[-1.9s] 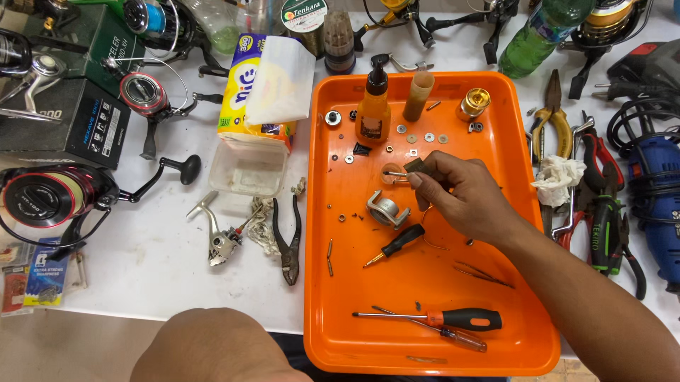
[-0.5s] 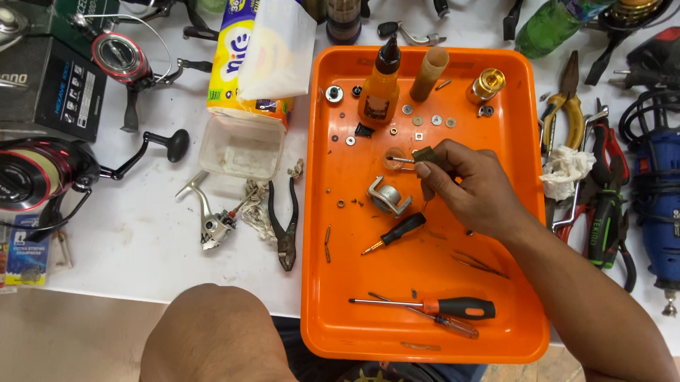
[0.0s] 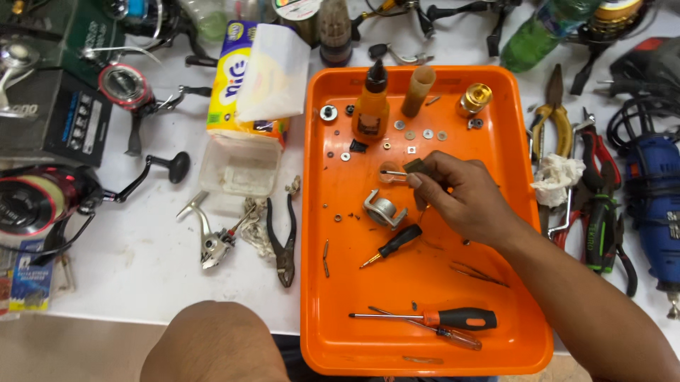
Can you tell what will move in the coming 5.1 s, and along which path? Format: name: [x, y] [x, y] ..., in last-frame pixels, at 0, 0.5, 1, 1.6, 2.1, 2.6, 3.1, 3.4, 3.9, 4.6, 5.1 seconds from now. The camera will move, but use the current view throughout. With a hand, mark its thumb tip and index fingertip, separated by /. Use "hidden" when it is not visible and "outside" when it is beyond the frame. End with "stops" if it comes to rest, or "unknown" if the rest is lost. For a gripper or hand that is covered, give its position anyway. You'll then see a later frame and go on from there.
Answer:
small dark sandpaper piece: [415, 168] [417, 163] [422, 180] [405, 184] [405, 191] [404, 194] [423, 168] [429, 158] [413, 182] [412, 195] [410, 188]
thin bent metal wire: hidden hidden [396, 180] [397, 189] [396, 185] [396, 182] [395, 178] [401, 184] [398, 189] [398, 194] [397, 197]
right hand: [414, 176]/[416, 192] [412, 176]/[416, 185] [408, 179]/[408, 188] [406, 189]/[409, 201] [402, 200]/[407, 212] [402, 202]/[398, 217] [417, 177]/[413, 194] [428, 161]/[421, 194] [414, 179]/[402, 184] [409, 185]/[404, 200] [404, 196]/[399, 210]

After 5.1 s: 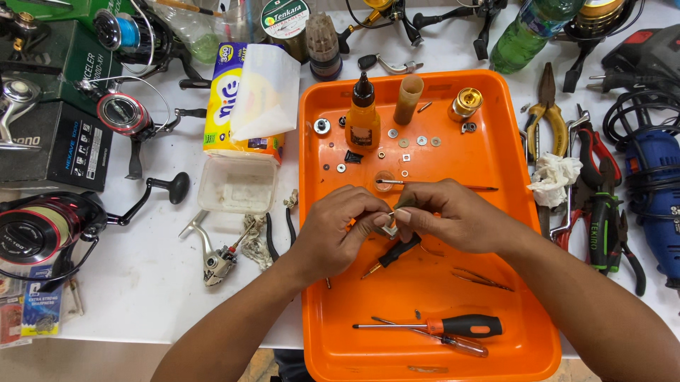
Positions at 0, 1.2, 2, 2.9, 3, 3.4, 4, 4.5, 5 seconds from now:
small dark sandpaper piece: [404, 204] [401, 198] [412, 188] [408, 201] [408, 202] [406, 213] [394, 200] [397, 202] [397, 206]
thin bent metal wire: [391, 213] hidden [392, 199] [394, 216] [393, 218] [393, 218] hidden hidden hidden
left hand: [388, 212]/[391, 215] [389, 213]/[395, 217] [378, 203]/[383, 205] [384, 211]/[392, 214] [384, 213]/[392, 217] [384, 213]/[391, 219] [387, 212]/[387, 218] [390, 216]/[392, 224] [391, 216]/[395, 222]
right hand: [398, 212]/[394, 226] [395, 208]/[405, 232] [411, 181]/[402, 213] [405, 219]/[398, 230] [406, 221]/[398, 232] [408, 229]/[395, 236] [394, 210]/[402, 211] [396, 211]/[402, 232] [394, 217]/[401, 238]

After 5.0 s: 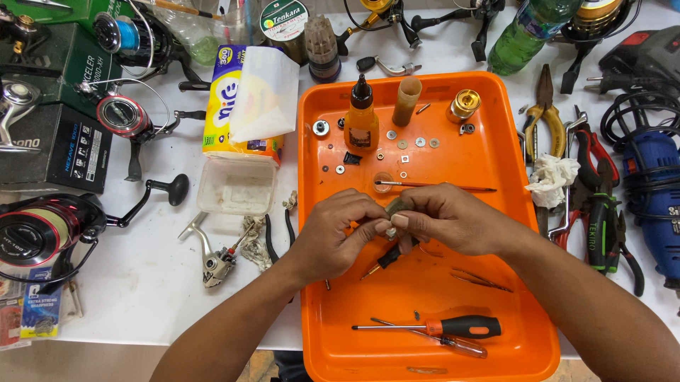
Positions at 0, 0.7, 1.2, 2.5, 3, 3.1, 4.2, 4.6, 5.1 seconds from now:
small dark sandpaper piece: [395, 207] [407, 182] [401, 196] [410, 192] [396, 216] [395, 214] [399, 226] [402, 232] [406, 216]
left hand: [389, 217]/[393, 223] [381, 206]/[384, 208] [385, 215]/[385, 214] [386, 214]/[381, 209] [388, 220]/[392, 228] [388, 220]/[390, 228] [382, 230]/[379, 243] [386, 234]/[381, 242] [380, 235]/[379, 244]
right hand: [392, 218]/[399, 238] [409, 195]/[398, 187] [391, 207]/[392, 219] [403, 203]/[396, 218] [393, 227]/[406, 236] [390, 223]/[402, 234] [388, 235]/[395, 239] [398, 236]/[405, 232] [390, 235]/[395, 238]

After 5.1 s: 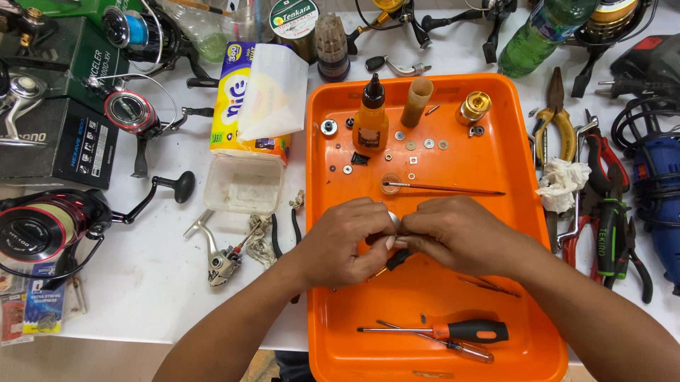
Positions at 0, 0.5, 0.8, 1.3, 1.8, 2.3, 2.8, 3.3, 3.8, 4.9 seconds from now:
small dark sandpaper piece: [416, 218] [422, 200] [410, 219] [409, 221] [406, 226] [409, 233] [422, 213] [437, 191] [421, 221] [411, 237]
thin bent metal wire: hidden hidden hidden hidden hidden hidden hidden hidden [400, 213] [404, 231]
left hand: [390, 237]/[389, 246] [383, 223]/[384, 237] [382, 215]/[384, 230] [386, 222]/[383, 236] [387, 232]/[388, 243] [388, 233]/[388, 241] [388, 232]/[385, 242] [389, 229]/[390, 233] [386, 227]/[391, 231] [394, 239]/[401, 247]
right hand: [400, 237]/[404, 241] [428, 188]/[411, 195] [406, 226]/[399, 193] [403, 218]/[394, 218] [399, 235]/[399, 242] [401, 235]/[404, 240] [401, 233]/[409, 237] [447, 172]/[432, 201] [423, 218]/[412, 229] [407, 236]/[399, 237]

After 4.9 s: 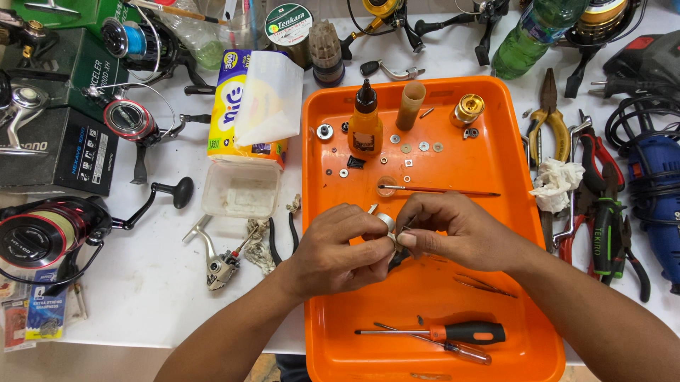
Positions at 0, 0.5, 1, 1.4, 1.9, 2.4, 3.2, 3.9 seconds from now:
small dark sandpaper piece: [404, 239] [402, 206] [398, 214] [401, 217] [407, 219] [402, 222] [398, 213] [396, 215]
thin bent metal wire: [397, 232] [379, 225] [388, 223] [388, 226] [388, 226] [388, 225] [386, 222] hidden
left hand: [387, 240]/[394, 248] [372, 223]/[376, 225] [382, 228]/[387, 230] [380, 229]/[385, 234] [390, 229]/[389, 234] [380, 218]/[382, 231] [383, 223]/[383, 232] [389, 229]/[385, 238]
right hand: [400, 238]/[392, 239] [410, 201]/[400, 201] [402, 219]/[405, 218] [401, 218]/[398, 231] [403, 220]/[406, 234] [401, 221]/[393, 232] [401, 218]/[394, 218] [400, 219]/[410, 235]

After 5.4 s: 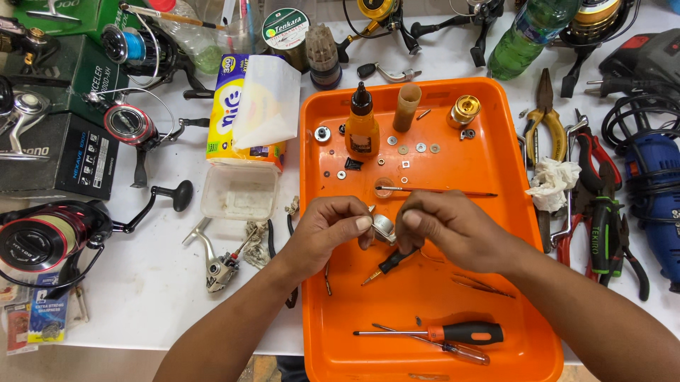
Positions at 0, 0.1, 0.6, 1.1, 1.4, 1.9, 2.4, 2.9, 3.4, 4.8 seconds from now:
small dark sandpaper piece: [405, 214] [408, 212] [394, 225] [390, 239] [399, 198] [395, 209] [394, 209] [394, 207] [406, 204] [408, 213]
left hand: [368, 220]/[372, 231] [368, 219]/[372, 230] [378, 225]/[378, 241] [373, 222]/[374, 239] [375, 217]/[373, 229] [378, 223]/[379, 233] [377, 227]/[380, 235] [399, 245]/[391, 242] [399, 239]/[391, 244] [401, 244]/[401, 248]
right hand: [408, 214]/[396, 235] [412, 206]/[401, 234] [390, 221]/[402, 245] [391, 234]/[384, 249] [406, 201]/[387, 208] [399, 215]/[391, 212] [400, 215]/[401, 227] [394, 215]/[405, 238] [404, 210]/[405, 229] [401, 215]/[405, 240]

